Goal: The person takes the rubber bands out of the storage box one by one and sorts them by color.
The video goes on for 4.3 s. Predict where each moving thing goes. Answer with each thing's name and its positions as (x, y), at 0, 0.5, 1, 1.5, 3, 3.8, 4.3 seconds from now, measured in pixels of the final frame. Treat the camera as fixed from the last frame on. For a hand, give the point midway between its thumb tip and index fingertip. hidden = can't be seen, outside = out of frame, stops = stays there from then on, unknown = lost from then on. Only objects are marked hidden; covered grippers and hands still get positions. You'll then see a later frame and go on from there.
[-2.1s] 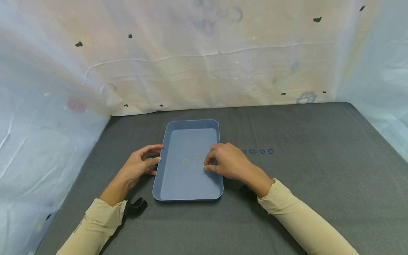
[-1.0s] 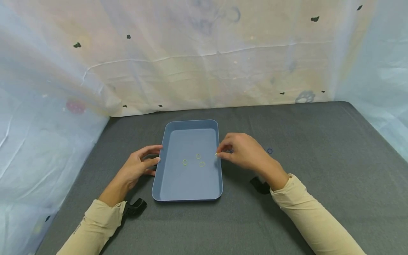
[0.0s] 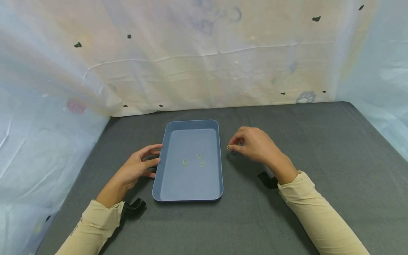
yellow rubber band: (228, 147) (232, 149) (234, 153) (235, 157) (235, 161) hidden hidden
right hand: (227, 149) (231, 151) (233, 154) (234, 158) (230, 158) (213, 157) (202, 164)

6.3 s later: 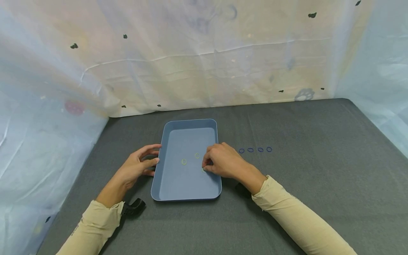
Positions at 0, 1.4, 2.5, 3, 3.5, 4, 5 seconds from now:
yellow rubber band: (204, 169) (206, 164) (214, 157) (231, 158) (239, 155) stops
right hand: (202, 170) (204, 164) (213, 156) (228, 157) (236, 154) (239, 154) (239, 156)

